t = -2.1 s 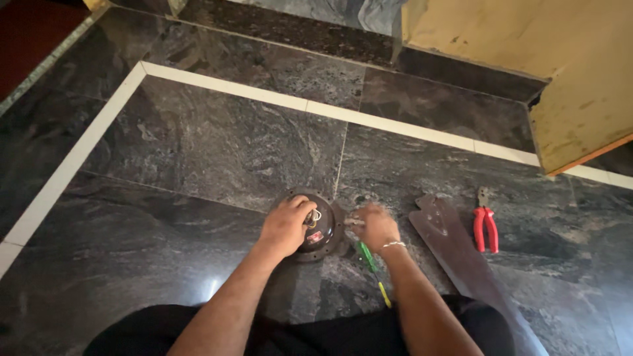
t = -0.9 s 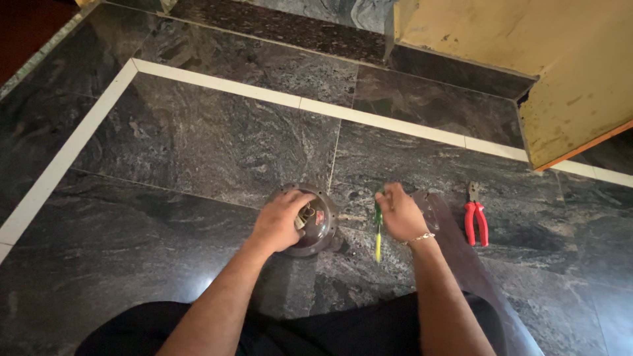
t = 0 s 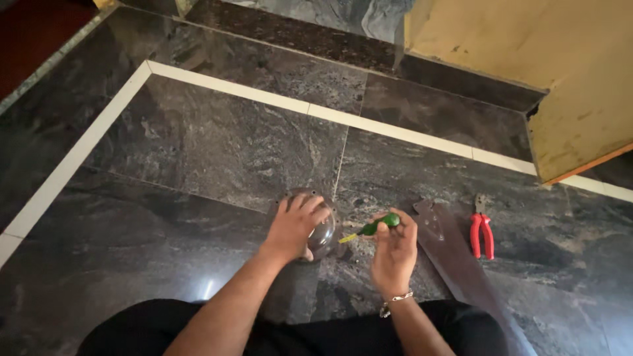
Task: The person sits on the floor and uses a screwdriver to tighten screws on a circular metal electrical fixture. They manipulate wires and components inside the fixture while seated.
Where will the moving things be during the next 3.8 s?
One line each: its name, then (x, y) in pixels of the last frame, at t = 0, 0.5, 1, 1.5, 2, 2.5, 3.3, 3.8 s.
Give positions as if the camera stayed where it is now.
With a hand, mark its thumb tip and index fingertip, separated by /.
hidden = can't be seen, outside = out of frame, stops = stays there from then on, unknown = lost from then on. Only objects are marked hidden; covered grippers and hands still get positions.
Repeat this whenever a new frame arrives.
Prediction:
green and yellow screwdriver: (368, 230) (358, 222) (357, 219) (357, 217) (359, 217) (357, 220) stops
left hand: (309, 260)/(327, 213) (320, 255)/(326, 214) (394, 271)/(385, 266) (393, 280)/(382, 274) (375, 291)/(364, 284) (376, 287)/(362, 279) (315, 225)/(308, 216) (320, 255)/(319, 206)
right hand: (381, 224)/(391, 210) (367, 217)/(373, 203) (365, 215)/(372, 201) (366, 211)/(374, 199) (367, 212)/(377, 198) (366, 219)/(375, 205) (365, 217)/(370, 201) (363, 218)/(366, 202)

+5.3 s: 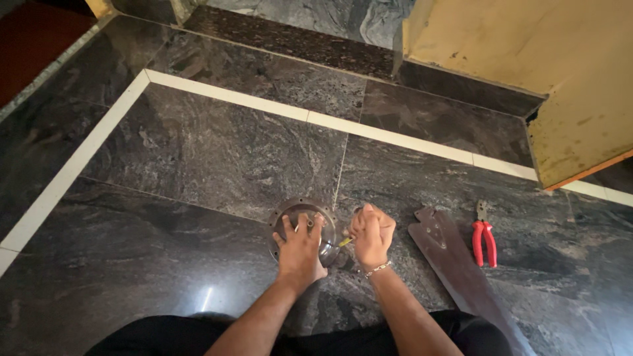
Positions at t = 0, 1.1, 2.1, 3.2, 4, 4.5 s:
left hand: (324, 273)/(319, 217) (325, 272)/(316, 213) (322, 271)/(313, 213) (332, 273)/(316, 219) (338, 262)/(332, 246) (337, 260)/(340, 232)
right hand: (371, 207)/(365, 230) (350, 218)/(345, 239) (358, 216)/(356, 239) (350, 228)/(361, 218) (352, 230)/(366, 221) (356, 230)/(362, 217)

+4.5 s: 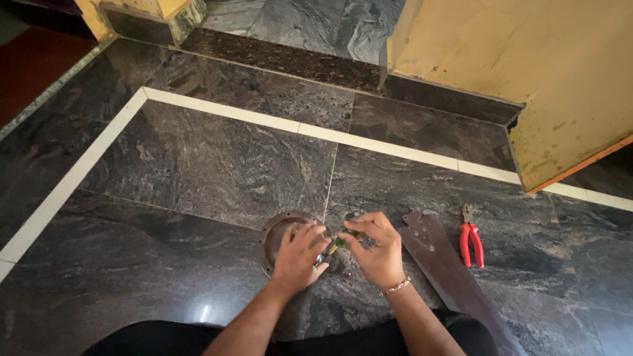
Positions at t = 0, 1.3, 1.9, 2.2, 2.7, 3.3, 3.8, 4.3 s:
left hand: (326, 267)/(329, 239) (312, 238)/(310, 235) (313, 239)/(311, 236) (313, 239)/(312, 235) (313, 240)/(311, 234) (313, 239)/(311, 234) (321, 241)/(309, 213) (323, 243)/(313, 224)
right hand: (342, 235)/(347, 222) (345, 234)/(346, 223) (342, 234)/(345, 222) (340, 236)/(347, 228) (346, 230)/(351, 222) (340, 234)/(345, 225) (346, 230)/(364, 200) (344, 233)/(347, 214)

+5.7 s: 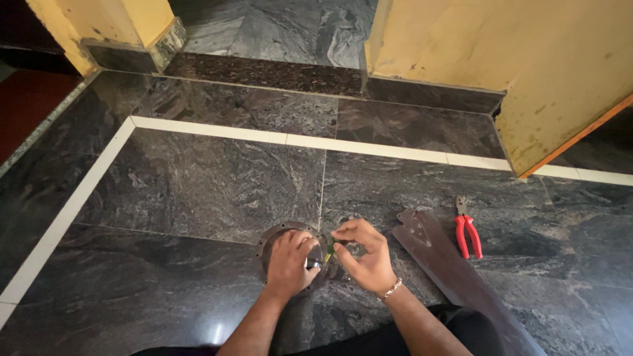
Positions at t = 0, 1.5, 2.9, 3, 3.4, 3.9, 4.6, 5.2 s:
left hand: (318, 269)/(317, 242) (317, 269)/(316, 244) (318, 270)/(317, 246) (322, 272)/(321, 253) (327, 278)/(319, 257) (326, 276)/(319, 262) stops

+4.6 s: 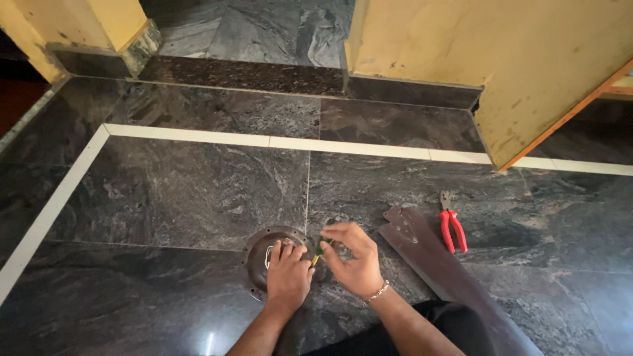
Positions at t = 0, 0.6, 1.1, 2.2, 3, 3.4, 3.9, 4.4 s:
green and yellow screwdriver: (320, 251) (320, 252) (321, 250) (322, 252) (350, 232) (348, 245) (345, 250) (413, 280)
left hand: (313, 272)/(308, 266) (314, 272)/(309, 266) (314, 274)/(308, 266) (313, 271)/(311, 268) (313, 254)/(313, 252) (307, 237)/(311, 233) (314, 240)/(318, 238) (279, 236)/(268, 231)
right hand: (324, 244)/(324, 234) (328, 244)/(323, 228) (328, 242)/(327, 224) (331, 242)/(327, 233) (360, 224)/(358, 212) (354, 225)/(344, 221) (323, 246)/(323, 236) (361, 271)/(358, 271)

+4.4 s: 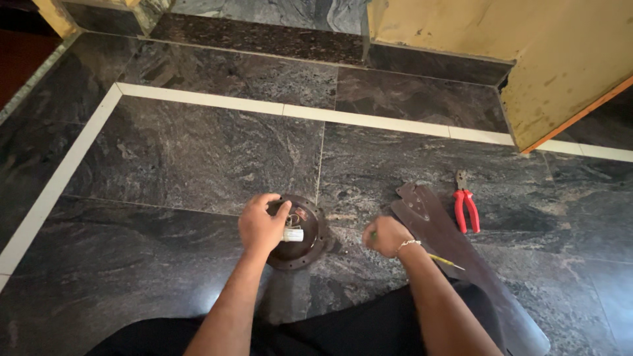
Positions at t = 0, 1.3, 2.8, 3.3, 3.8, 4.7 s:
green and yellow screwdriver: (420, 253) (386, 233) (393, 242) (394, 243) (409, 245) hidden
left hand: (290, 203)/(279, 198) (293, 204)/(280, 204) (281, 199)/(272, 207) (282, 199)/(273, 206) (305, 218)/(277, 205) (283, 206)/(276, 212)
right hand: (369, 243)/(366, 242) (341, 221)/(340, 216) (347, 245)/(350, 237) (348, 245)/(351, 240) (348, 229)/(346, 226) (314, 234)/(322, 230)

